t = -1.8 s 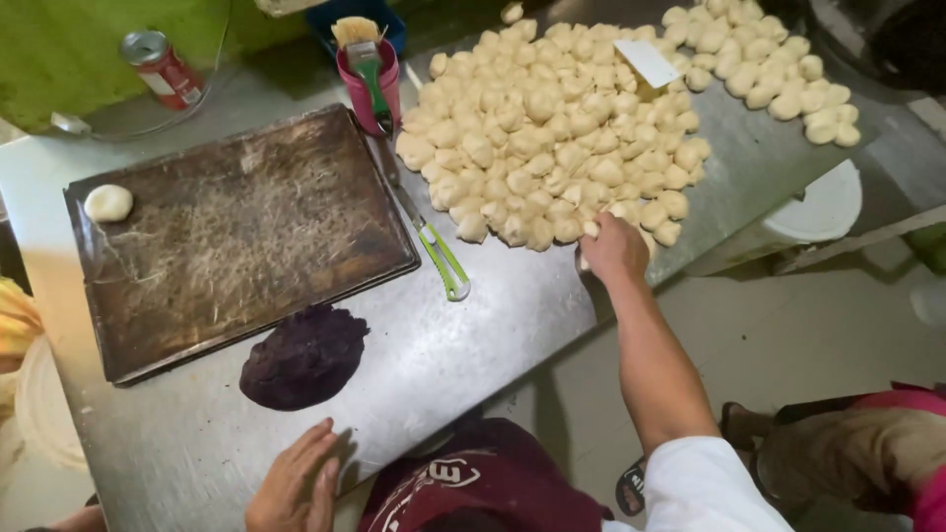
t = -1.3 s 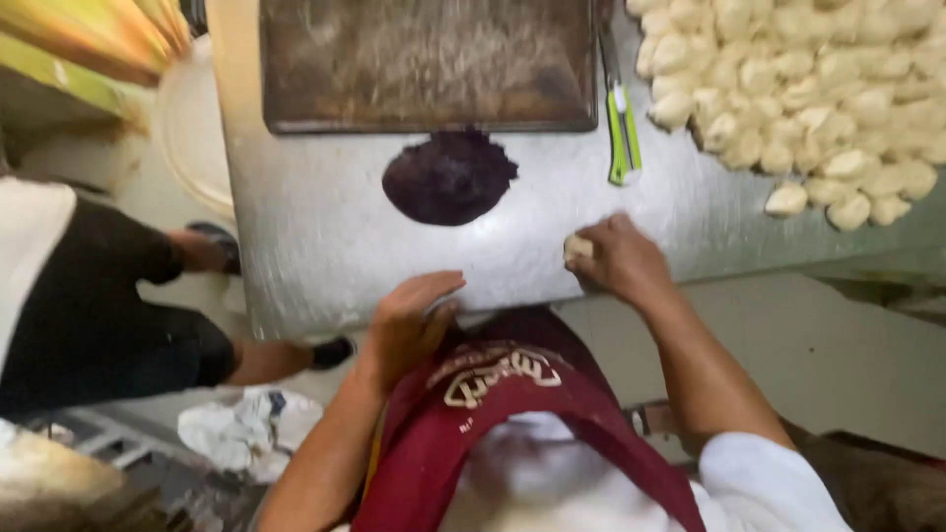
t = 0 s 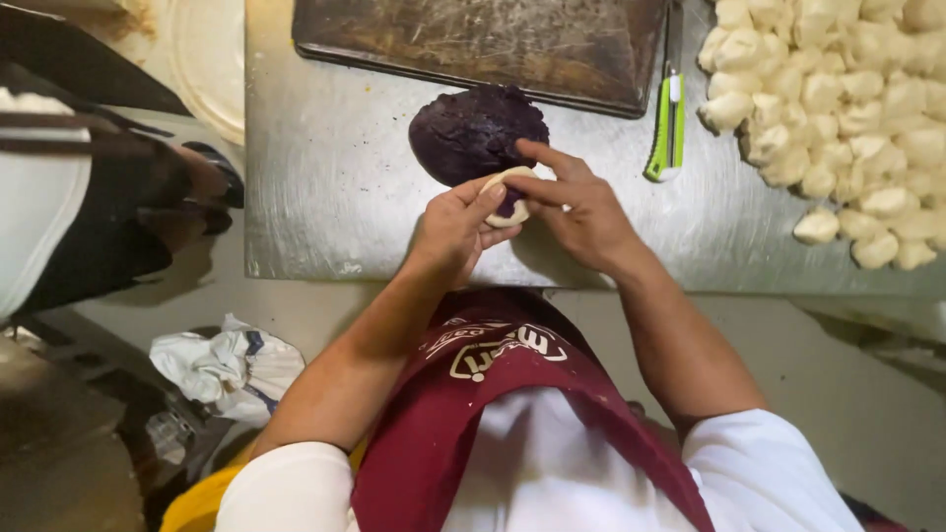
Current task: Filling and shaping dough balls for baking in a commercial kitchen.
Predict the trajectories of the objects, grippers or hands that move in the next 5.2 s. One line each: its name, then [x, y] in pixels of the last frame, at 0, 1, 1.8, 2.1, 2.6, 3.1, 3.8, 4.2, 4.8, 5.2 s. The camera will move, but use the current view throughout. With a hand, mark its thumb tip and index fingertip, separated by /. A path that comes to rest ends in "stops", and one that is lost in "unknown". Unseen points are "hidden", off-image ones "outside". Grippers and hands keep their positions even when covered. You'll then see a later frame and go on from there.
pale dough ball: [510, 198] [566, 231] [575, 242] outside outside stops
pale dough ball: hidden hidden hidden hidden hidden [729, 127] [608, 215] [606, 242] [514, 203] [549, 215]
small piece of purple filling: hidden hidden hidden hidden hidden hidden hidden hidden [560, 166] [569, 210]
left hand: [504, 188]/[511, 180] [563, 249]/[575, 196] [321, 133]/[311, 115] [269, 38]/[266, 21] [302, 71]/[286, 58] [522, 239]/[527, 230] [554, 285]/[561, 270] [616, 240]/[606, 223] [508, 180]/[513, 178] [573, 216]/[572, 187]
right hand: [529, 197]/[516, 169] [574, 244]/[575, 201] [587, 240]/[575, 219] outside [743, 110]/[738, 103] [786, 153]/[798, 138] [628, 171]/[630, 166] [571, 157]/[566, 131] [575, 164]/[574, 135] [594, 199]/[587, 192]

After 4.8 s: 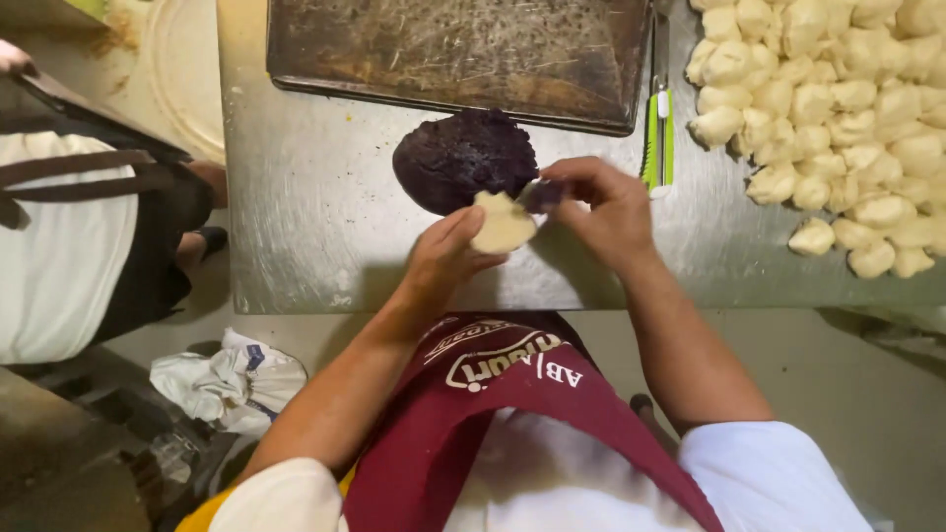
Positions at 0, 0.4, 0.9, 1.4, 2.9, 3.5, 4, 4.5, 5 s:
pale dough ball: [501, 223] [534, 232] [565, 241] [563, 245] outside stops
pale dough ball: hidden hidden hidden hidden [727, 100] [625, 199] [550, 270] [504, 199] [505, 211]
small piece of purple filling: [542, 195] [554, 239] hidden hidden hidden hidden hidden hidden hidden
left hand: [489, 212]/[495, 207] [558, 244]/[557, 212] [583, 251]/[587, 241] [583, 258]/[584, 201] [277, 62]/[252, 36] [536, 282]/[543, 263] [540, 267]/[540, 238] [500, 180]/[512, 178] [503, 217]/[496, 194]
right hand: [558, 192]/[556, 164] [578, 230]/[570, 223] [599, 252]/[593, 242] [617, 223]/[603, 193] [720, 124]/[728, 108] [582, 242]/[589, 207] [504, 157]/[508, 126] [536, 191]/[525, 170] [564, 146]/[559, 136]

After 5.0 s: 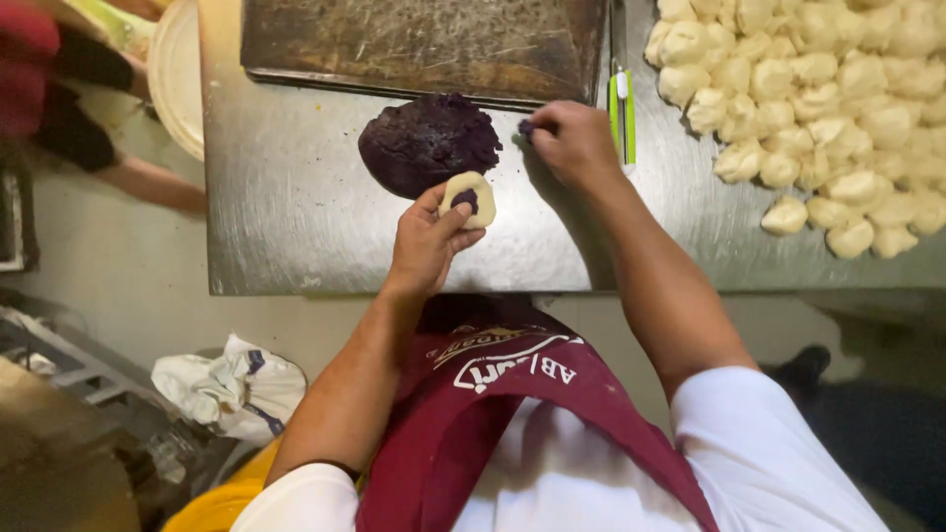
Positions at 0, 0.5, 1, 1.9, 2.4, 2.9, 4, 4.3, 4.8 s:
pale dough ball: [469, 199] [535, 230] [558, 238] [548, 232] outside outside stops
pale dough ball: hidden hidden hidden hidden hidden [690, 64] [554, 208] [541, 223] [519, 248]
small piece of purple filling: [464, 201] [536, 230] hidden hidden hidden hidden hidden hidden hidden
left hand: [469, 207]/[465, 187] [539, 229]/[524, 200] [561, 244]/[560, 227] [453, 235]/[455, 216] [286, 129]/[288, 120] [311, 129]/[316, 126] [477, 289]/[478, 278] [509, 279]/[509, 271] [510, 250]/[494, 221]
right hand: [531, 140]/[526, 131] [558, 212]/[549, 204] [575, 239]/[571, 233] [528, 186]/[521, 163] outside [689, 80]/[707, 64] [566, 204]/[558, 187] [477, 193]/[486, 189] [448, 150]/[429, 115]

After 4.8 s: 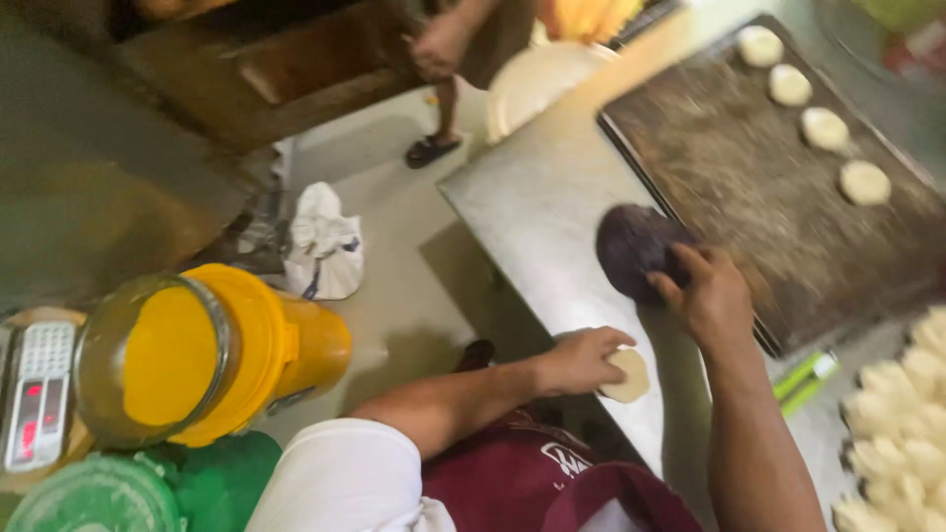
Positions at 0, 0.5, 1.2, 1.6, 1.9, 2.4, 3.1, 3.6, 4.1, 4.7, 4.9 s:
pale dough ball: [624, 374] [519, 260] [668, 327] [690, 368] [675, 370] [659, 379] [706, 352] [744, 330] [908, 204] [910, 219] [910, 219]
small piece of purple filling: hidden hidden [675, 323] [698, 367] hidden hidden hidden hidden hidden hidden hidden
left hand: [617, 367]/[626, 339] [520, 251]/[527, 248] [681, 314]/[693, 314] [688, 387]/[712, 346] [685, 368]/[692, 353] [650, 382]/[665, 367] [612, 288]/[619, 257] [624, 117]/[623, 100] [602, 102]/[610, 98] [595, 132]/[608, 128] [573, 149]/[594, 141]
right hand: [653, 267]/[667, 236] [683, 281]/[682, 260] [716, 339]/[754, 307] [695, 384]/[711, 363] [695, 373]/[694, 361] [672, 387]/[670, 374] [652, 307]/[643, 298] [746, 332]/[758, 319] [891, 187]/[904, 174] [828, 191]/[836, 187] [846, 199]/[852, 196]

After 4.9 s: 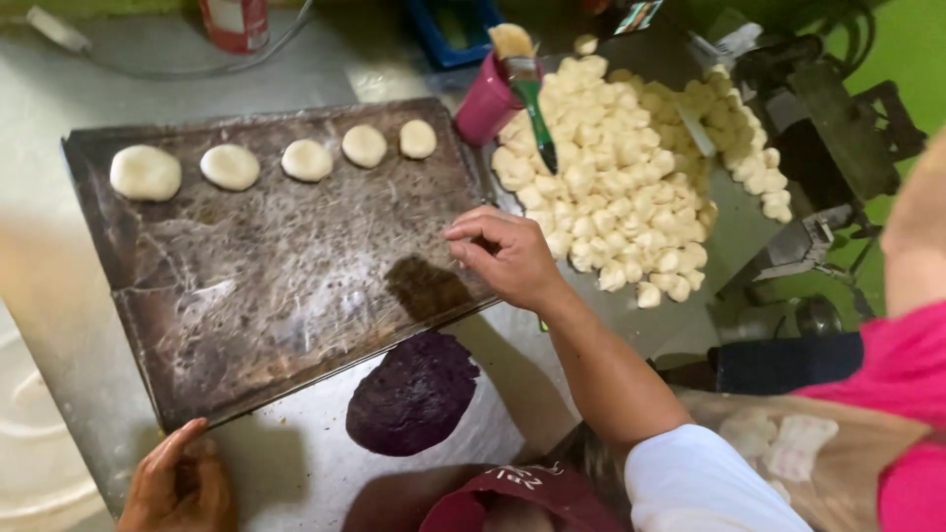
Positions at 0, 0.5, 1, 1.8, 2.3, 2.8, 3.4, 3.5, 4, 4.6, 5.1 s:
pale dough ball: hidden hidden [623, 274] [576, 353] [544, 407] [547, 420] [501, 500] [503, 514] outside [473, 505] [518, 449]
small piece of purple filling: hidden hidden hidden hidden hidden [523, 327] [511, 488] [512, 511] outside [480, 509] [525, 450]
left hand: [199, 452]/[196, 420] [182, 437]/[162, 409] outside [537, 419]/[528, 416] [532, 406]/[519, 392] [550, 428]/[539, 420] [533, 499]/[508, 479] [531, 508]/[505, 490] outside [496, 528]/[466, 488] [527, 457]/[508, 434]
right hand: [452, 244]/[449, 237] [562, 284]/[557, 275] [616, 277]/[610, 262] [534, 389]/[521, 362] [453, 372]/[442, 344] [522, 337]/[520, 321] [526, 473]/[508, 476] [523, 490]/[509, 495] [416, 354]/[403, 356] [483, 441]/[478, 444] [530, 427]/[520, 429]

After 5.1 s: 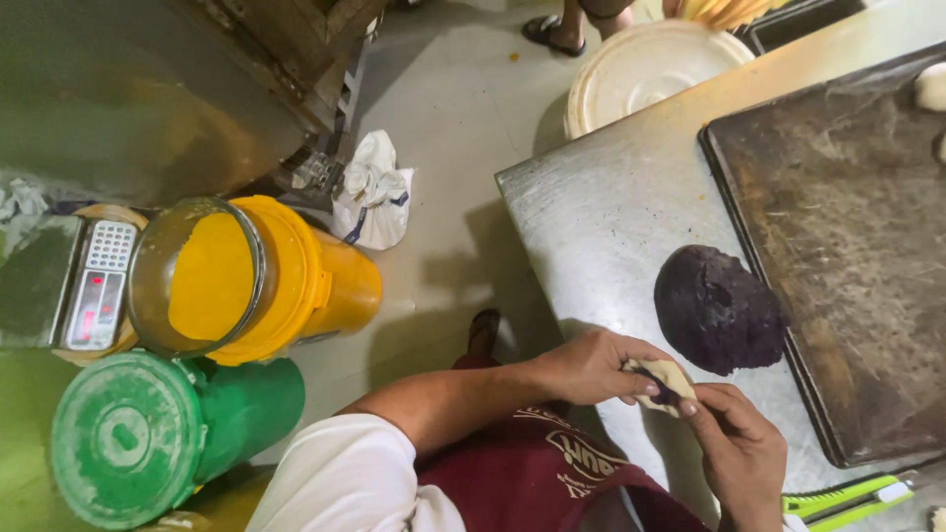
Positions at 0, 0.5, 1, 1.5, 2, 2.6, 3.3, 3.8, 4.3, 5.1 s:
pale dough ball: [661, 384] [636, 339] [597, 335] [648, 395] [630, 383] [618, 373] hidden hidden hidden [888, 155]
small piece of purple filling: [659, 392] [629, 345] [597, 335] hidden hidden hidden hidden hidden hidden hidden
left hand: [656, 390]/[683, 372] [621, 355]/[657, 323] [581, 341]/[624, 312] [648, 372]/[641, 378] [616, 382]/[659, 338] [513, 287]/[529, 272] [484, 316]/[489, 306] [455, 319]/[462, 309] [442, 335]/[447, 321] [415, 349]/[413, 338]
right hand: [686, 401]/[681, 391] [653, 345]/[658, 339] [607, 356]/[623, 336] [648, 403]/[668, 383] [651, 397]/[663, 339] [610, 364]/[621, 352] unknown

